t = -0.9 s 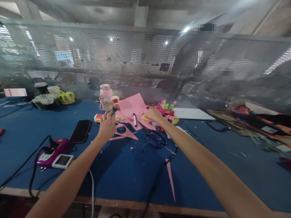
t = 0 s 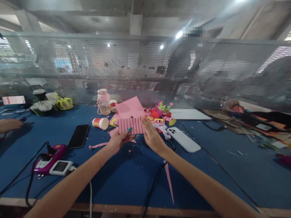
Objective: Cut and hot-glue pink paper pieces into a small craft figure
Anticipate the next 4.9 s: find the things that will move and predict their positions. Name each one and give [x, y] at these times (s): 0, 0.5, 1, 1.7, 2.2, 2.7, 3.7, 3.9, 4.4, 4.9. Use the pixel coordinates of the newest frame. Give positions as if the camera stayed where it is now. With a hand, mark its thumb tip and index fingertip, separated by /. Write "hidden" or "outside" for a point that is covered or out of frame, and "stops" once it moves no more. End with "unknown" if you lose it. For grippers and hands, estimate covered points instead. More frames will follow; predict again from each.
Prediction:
pink paper with black stripes: [131, 126] [135, 128] [134, 129] [126, 122] [119, 116] [120, 116] [128, 120] stops
left hand: [129, 131]/[130, 129] [132, 133]/[129, 127] [132, 135]/[128, 122] [127, 128]/[125, 120] [120, 123]/[118, 116] [121, 123]/[119, 116] [127, 126]/[125, 120] [128, 127]/[126, 120] stops
right hand: [146, 132]/[138, 121] [141, 132]/[146, 134] [140, 132]/[146, 136] [160, 130]/[166, 127] [151, 142]/[156, 134] [155, 141]/[156, 137] [148, 138]/[144, 142] [147, 138]/[143, 143] stops

